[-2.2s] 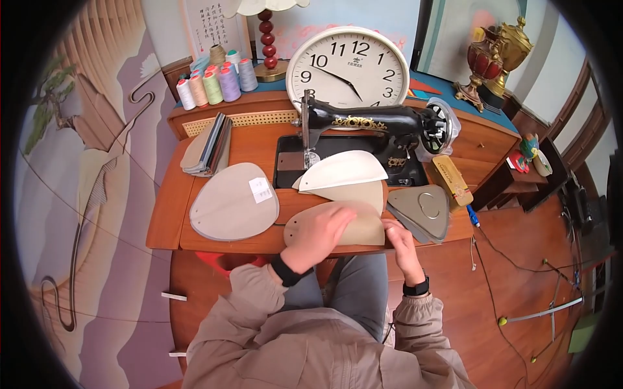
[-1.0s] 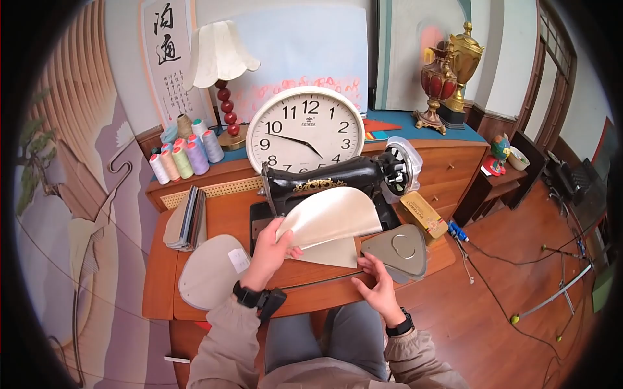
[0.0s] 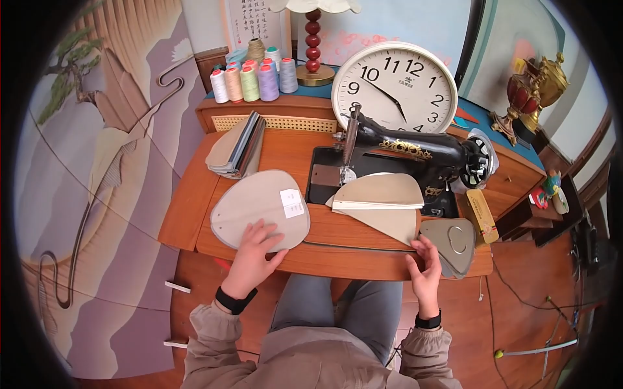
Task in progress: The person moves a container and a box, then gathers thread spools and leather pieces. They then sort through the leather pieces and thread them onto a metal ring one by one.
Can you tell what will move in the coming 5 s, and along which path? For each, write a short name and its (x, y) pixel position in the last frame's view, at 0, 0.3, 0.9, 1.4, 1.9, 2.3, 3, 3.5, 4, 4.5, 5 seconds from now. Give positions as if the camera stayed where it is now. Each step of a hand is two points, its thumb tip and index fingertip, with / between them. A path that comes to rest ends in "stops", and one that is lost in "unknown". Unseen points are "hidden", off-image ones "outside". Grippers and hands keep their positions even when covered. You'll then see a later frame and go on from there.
grey leather piece with beige back: (260, 209) (258, 208) (363, 255) (365, 265) (375, 247) (375, 247) (396, 189) (388, 197) stops
light blue leather piece with grey back: hidden (260, 211) (260, 211) (260, 211) (260, 211) (260, 211) (260, 211) (260, 211) (258, 211) (348, 254) (351, 260)
left hand: (283, 251)/(280, 237) (274, 243)/(276, 239) (375, 295)/(378, 291) (334, 279)/(346, 267) (345, 246)/(335, 222) (345, 248)/(335, 237) (367, 195)/(365, 176) (302, 239)/(294, 219) (281, 236)/(279, 230) (370, 294)/(370, 289) (317, 288)/(346, 274)
right hand: (408, 258)/(420, 236) (407, 257)/(419, 237) (401, 264)/(401, 254) (407, 259)/(402, 254) (406, 258)/(415, 238) (405, 260)/(415, 238) (410, 257)/(416, 238) (409, 257)/(415, 241) (409, 257)/(414, 240) (404, 261)/(405, 252) (400, 265)/(401, 256)

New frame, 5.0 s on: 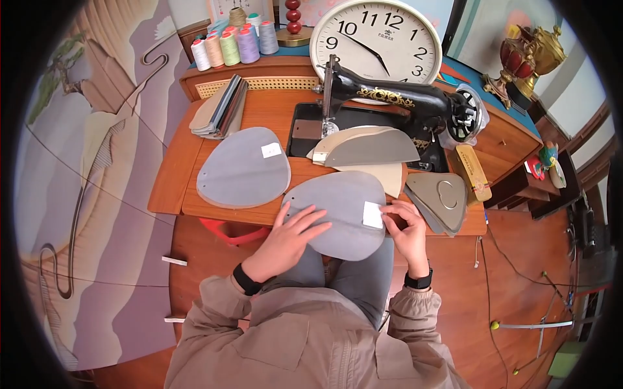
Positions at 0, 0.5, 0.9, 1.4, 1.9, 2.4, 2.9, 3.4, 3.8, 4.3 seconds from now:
light blue leather piece with grey back: (336, 214) (349, 201) (349, 200) (358, 143) (353, 146) stops
dark blue leather piece with grey back: (243, 168) (243, 168) (243, 168) (243, 168) (243, 168) (241, 167) (333, 199) (342, 214) (355, 197) (351, 198)
left hand: (299, 243)/(327, 226) (318, 194)/(311, 177) (319, 202)/(312, 192) (333, 152)/(328, 129) (273, 199)/(266, 189) (265, 193)/(267, 187) (343, 236)/(350, 229) (311, 239)/(326, 224) (328, 188)/(319, 181) (322, 197)/(307, 176)
right hand: (385, 218)/(385, 209) (393, 209)/(395, 195) (392, 210)/(395, 195) (390, 211)/(396, 197) (391, 212)/(393, 199) (390, 211)/(392, 199) (399, 206)/(399, 191) (390, 212)/(385, 208) stops

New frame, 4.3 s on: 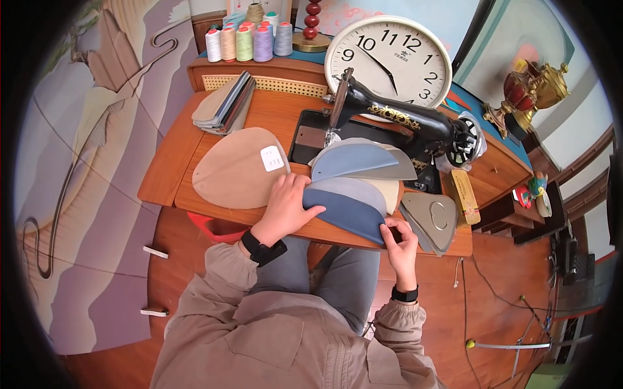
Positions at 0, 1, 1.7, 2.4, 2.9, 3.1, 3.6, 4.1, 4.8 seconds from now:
left hand: (321, 207)/(308, 184) (302, 216)/(287, 207) (341, 237)/(347, 209) (347, 246)/(357, 215) (342, 246)/(354, 215) (330, 245)/(341, 211) (328, 245)/(336, 211) (332, 247)/(341, 214) (339, 243)/(342, 213)
right hand: (383, 227)/(385, 222) (379, 230)/(380, 229) (378, 206)/(383, 212) (375, 211)/(381, 198) (356, 232)/(370, 207) (358, 232)/(373, 208) (345, 242)/(359, 214) (345, 238)/(354, 214) (371, 209)/(374, 207)

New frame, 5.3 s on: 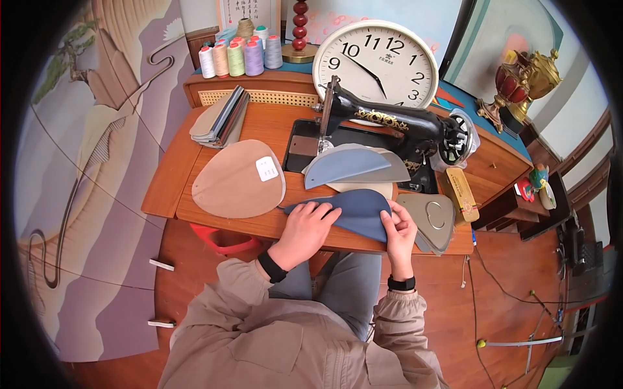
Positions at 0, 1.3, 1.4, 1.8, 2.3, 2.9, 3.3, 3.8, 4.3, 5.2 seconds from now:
dark blue leather piece with grey back: (348, 211) (352, 175) stops
grey leather piece with tan back: (237, 179) (235, 177) (235, 175) (325, 231) (341, 208) (335, 208) (332, 212) (339, 219) (334, 228) (307, 234)
left hand: (329, 225)/(336, 210) (250, 203)/(255, 196) (248, 201)/(254, 191) (330, 262)/(341, 256) (333, 201)/(336, 186) (304, 213)/(295, 191) (290, 225)/(286, 213) (285, 224)/(281, 221) (288, 230)/(288, 221) (267, 245)/(270, 233)
right hand: (384, 210)/(386, 199) (385, 209)/(382, 203) (385, 209)/(382, 203) (376, 213)/(376, 202) (374, 216)/(374, 209) (373, 212)/(376, 220) (373, 218)/(373, 216) (377, 226)/(379, 219) (374, 230)/(374, 221) (350, 246)/(346, 237)

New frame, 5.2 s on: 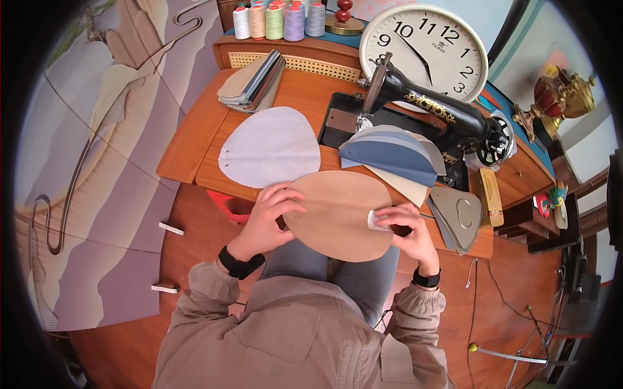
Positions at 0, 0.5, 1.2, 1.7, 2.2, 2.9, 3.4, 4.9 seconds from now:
grey leather piece with tan back: (339, 215) (346, 195) (345, 193) (347, 194) (350, 198) (375, 198) (351, 210) (425, 148)
left hand: (295, 223)/(301, 210) (305, 186)/(296, 191) (310, 192)/(293, 178) (305, 197)/(298, 183) (315, 193)/(308, 175) (359, 181)/(368, 171) (307, 215)/(298, 212) (400, 142)/(401, 132)
right hand: (383, 233)/(380, 224) (384, 209)/(388, 215) (385, 211)/(391, 215) (383, 215)/(391, 213) (382, 215)/(401, 190) (390, 211)/(403, 192) (391, 210)/(391, 208) (406, 203)/(406, 191)

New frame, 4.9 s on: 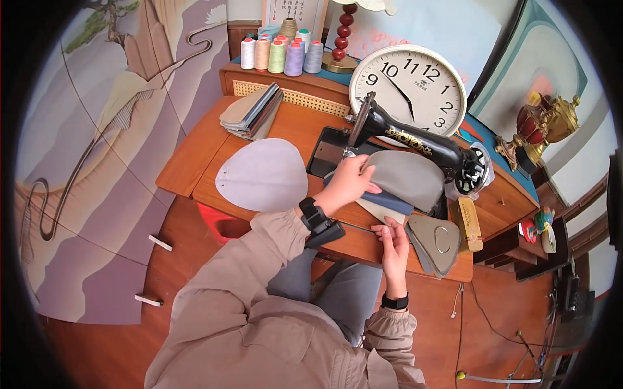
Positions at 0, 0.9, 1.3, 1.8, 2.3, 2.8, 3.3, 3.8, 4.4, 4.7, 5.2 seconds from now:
grey leather piece with tan back: (402, 178) (378, 180) stops
cream leather piece with lavender back: (262, 175) (263, 172) (293, 211) (329, 233) (330, 229) (330, 226) (335, 228) (337, 229) (350, 220) (355, 220) (352, 230)
left hand: (379, 172)/(381, 163) (273, 207)/(281, 200) (309, 254)/(316, 251) (334, 236)/(341, 230) (296, 226)/(297, 207) (295, 221)/(292, 210) (305, 218)/(301, 211) (310, 227)/(306, 212) (317, 209)/(313, 192) (342, 218)/(347, 213) (320, 194)/(331, 205)
right hand: (384, 228)/(384, 217) (377, 231)/(382, 220) (375, 233)/(377, 223) (378, 233)/(369, 236) (366, 234)/(371, 234) (366, 238)/(372, 236) (365, 242)/(379, 215) (364, 244)/(375, 219) (381, 234)/(383, 226) (384, 237)/(383, 230) (386, 233)/(376, 232)

